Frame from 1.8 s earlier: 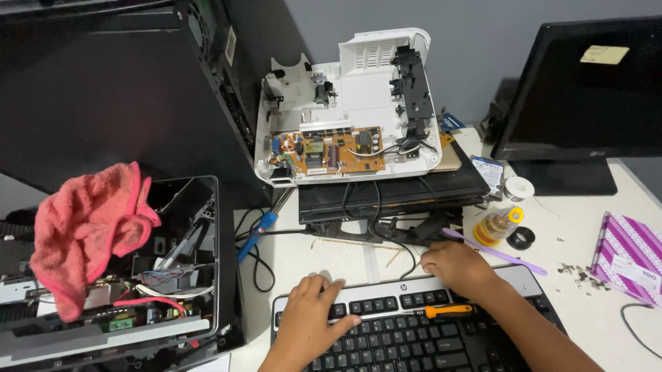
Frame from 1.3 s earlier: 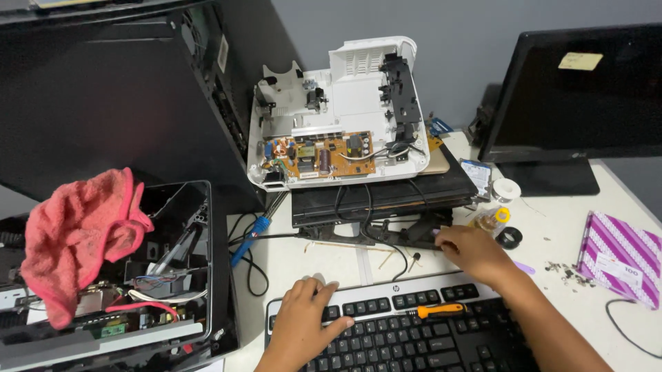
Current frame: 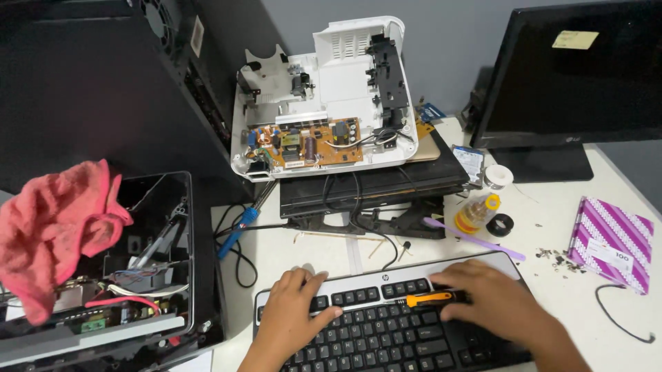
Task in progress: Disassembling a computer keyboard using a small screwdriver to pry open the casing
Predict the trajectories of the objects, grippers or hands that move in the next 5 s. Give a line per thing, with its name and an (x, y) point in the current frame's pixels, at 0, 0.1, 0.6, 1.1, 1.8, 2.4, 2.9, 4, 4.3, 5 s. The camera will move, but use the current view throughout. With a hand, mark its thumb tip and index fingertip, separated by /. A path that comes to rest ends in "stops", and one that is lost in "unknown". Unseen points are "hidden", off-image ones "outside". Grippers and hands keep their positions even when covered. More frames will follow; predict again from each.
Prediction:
orange and black screwdriver: (428, 299) (428, 298) (446, 257) (410, 287) (383, 280) (392, 281) (407, 297) (460, 247) (502, 246) (485, 253)
small metal screwdriver bit: (390, 303) (392, 303) (408, 284) hidden hidden hidden hidden (429, 276) (467, 270) (455, 258)
left hand: (340, 309)/(325, 272) (340, 308)/(325, 272) (340, 307)/(325, 271) (334, 300)/(326, 274) (335, 301)/(322, 272) (335, 302)/(323, 272) (338, 304)/(330, 268) (375, 294)/(375, 292) stops
right hand: (442, 315)/(429, 277) (439, 308)/(431, 294) (454, 248)/(445, 247) (402, 295)/(397, 285) (376, 294)/(373, 277) (381, 293)/(382, 284) (398, 306)/(402, 289) (445, 250)/(461, 224) (499, 239)/(506, 225) (477, 254)/(473, 246)

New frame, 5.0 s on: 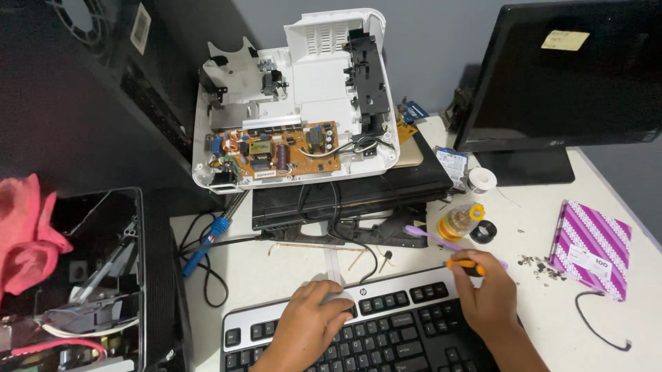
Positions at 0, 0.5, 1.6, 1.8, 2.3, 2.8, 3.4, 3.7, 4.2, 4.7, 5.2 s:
orange and black screwdriver: (467, 266) (472, 260) (472, 268) (463, 284) (454, 289) (446, 296) (476, 304) (478, 304) (476, 298) (498, 281) (467, 291)
black and silver keyboard: (378, 334) (378, 334) (353, 350) (353, 347) stops
small metal screwdriver bit: (437, 272) (428, 263) (432, 288) (427, 302) hidden hidden (431, 303) (430, 302) (427, 298) (446, 284) (415, 287)
left hand: (349, 314)/(350, 305) (370, 318)/(365, 290) outside/(331, 319) (373, 347)/(358, 295) (422, 302)/(425, 298) (421, 303)/(422, 297) (419, 302)/(422, 293) (419, 304)/(423, 295) (424, 300)/(428, 296) (399, 272)/(413, 261) (411, 285)/(421, 279)
right hand: (459, 267)/(455, 258) (464, 262)/(481, 252) (473, 266)/(482, 242) (458, 289)/(466, 262) (442, 299)/(449, 274) (438, 309)/(447, 296) (468, 314)/(476, 307) (469, 312)/(478, 306) (470, 301)/(478, 287) (503, 280)/(506, 267) (463, 293)/(470, 285)

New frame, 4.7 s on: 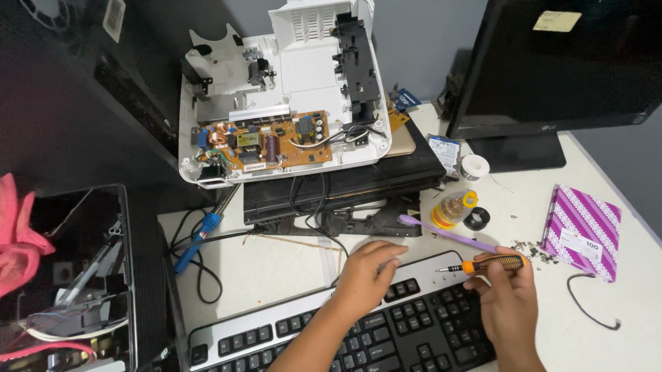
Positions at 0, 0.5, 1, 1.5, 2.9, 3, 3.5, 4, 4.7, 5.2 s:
orange and black screwdriver: (491, 266) (461, 277) (485, 272) (438, 292) (464, 217) (462, 219) (481, 227) (494, 227) (500, 227) (409, 249)
yellow bit holder base: (443, 215) (443, 215) (443, 215) (443, 215) (444, 215) (444, 213) (448, 208) (458, 209) (462, 208) (380, 245)
clear bit case cover with yellow top: (459, 205) (459, 205) (459, 205) (459, 205) (460, 205) (461, 204) (479, 206) (493, 207) (501, 207) (399, 233)
small metal screwdriver bit: (441, 271) (409, 274) (415, 274) hidden (381, 257) (368, 247) hidden hidden hidden hidden
left hand: (393, 260)/(407, 249) (406, 273)/(415, 267) (412, 275)/(412, 276) (422, 293)/(412, 295) (393, 255)/(397, 234) (378, 241)/(387, 229) (375, 258)/(368, 250) (399, 252)/(396, 246) (362, 257)/(374, 246) (343, 267)/(339, 247)
right hand: (496, 265)/(499, 252) (457, 279)/(464, 271) (490, 273)/(498, 264) (422, 293)/(423, 294) (441, 220)/(467, 199) (444, 220)/(469, 201) (454, 226)/(486, 196) (464, 225)/(502, 199) (472, 223)/(502, 197) (387, 257)/(396, 216)

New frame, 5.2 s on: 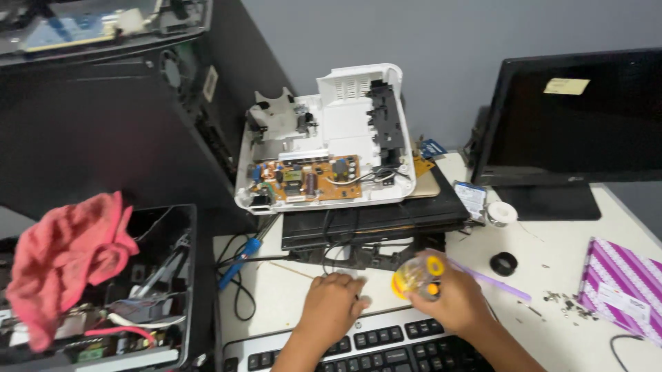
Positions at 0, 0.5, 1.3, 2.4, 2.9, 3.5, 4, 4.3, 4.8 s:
orange and black screwdriver: (432, 289) (428, 282) (419, 273) (432, 295) (423, 299) (417, 302) (420, 304) (426, 304) (439, 302)
yellow bit holder base: (404, 284) (373, 292) (376, 290) (371, 301) (366, 284) (359, 285) (345, 282) (340, 281) (334, 279)
clear bit case cover with yellow top: (423, 272) (420, 264) (406, 256) (395, 265) stops
left hand: (367, 302)/(364, 281) (382, 311)/(371, 262) (381, 310)/(375, 267) (375, 305)/(377, 274) (376, 305)/(379, 272) (387, 319)/(375, 270) (373, 303)/(368, 267) (367, 303)/(365, 263) (368, 303)/(367, 264)
right hand: (410, 295)/(420, 255) (396, 287)/(411, 257) (400, 277)/(413, 236) (413, 284)/(411, 280) (405, 290)/(397, 278) (396, 297)/(396, 288) (400, 300)/(398, 282) (410, 314)/(421, 316) (404, 286)/(411, 284)

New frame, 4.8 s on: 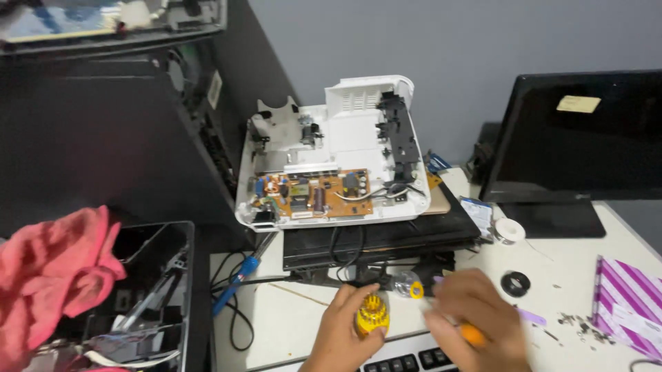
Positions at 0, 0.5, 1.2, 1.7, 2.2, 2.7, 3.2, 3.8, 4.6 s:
orange and black screwdriver: (470, 333) (404, 333) (442, 339) (448, 317) (467, 304) (470, 300) (463, 301) (459, 301) (457, 303)
yellow bit holder base: (371, 316) (345, 316) (344, 315) (313, 286) (376, 310) (467, 350) (467, 350) (430, 365) (400, 348)
clear bit case cover with yellow top: (405, 285) (405, 285) (405, 285) (405, 285) (405, 285) (402, 287) (397, 289) (410, 310) (400, 311)
small metal screwdriver bit: hidden hidden (410, 314) (418, 297) (437, 286) (443, 281) hidden hidden hidden
left hand: (380, 329)/(378, 286) (379, 321)/(374, 291) (377, 324)/(370, 290) (354, 301)/(340, 272) (398, 335)/(384, 286) (432, 314)/(420, 270) (412, 297)/(400, 268) (427, 316)/(427, 295) (420, 318)/(416, 298)
right hand: (429, 315)/(436, 312) (385, 314)/(384, 301) (419, 315)/(416, 317) (427, 295)/(425, 298) (450, 282)/(445, 281) (455, 281)/(453, 280) (447, 282)/(446, 282) (442, 284)/(442, 282) (441, 286)/(438, 286)

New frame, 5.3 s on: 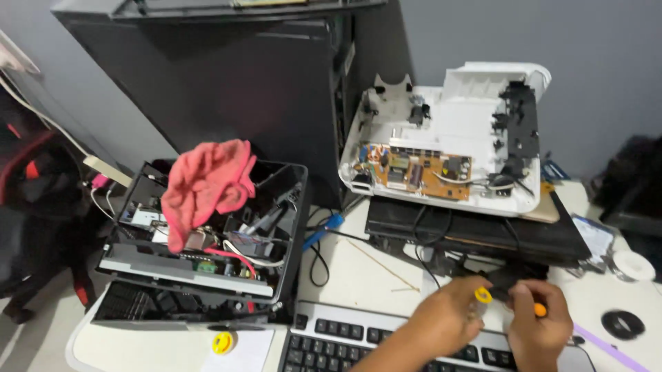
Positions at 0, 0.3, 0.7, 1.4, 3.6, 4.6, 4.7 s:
orange and black screwdriver: (538, 309) (538, 310) (539, 307) (533, 307) (515, 309) (476, 322) (478, 324)
yellow bit holder base: (472, 312) (471, 313) (465, 318) (453, 298) (361, 272) stops
clear bit case cover with yellow top: (479, 301) (482, 305) (475, 301) (461, 279) (362, 260) stops
left hand: (476, 322)/(487, 282) (476, 327)/(481, 285) (478, 330)/(469, 291) (457, 313)/(454, 262) (450, 326)/(458, 289) (433, 288)/(430, 284) (433, 287)/(430, 285)
right hand: (523, 287)/(521, 288) (524, 289)/(522, 288) (523, 287)/(523, 284) (518, 288)/(513, 289) (491, 293)/(486, 291) (463, 321)/(468, 311) (465, 318)/(469, 310)

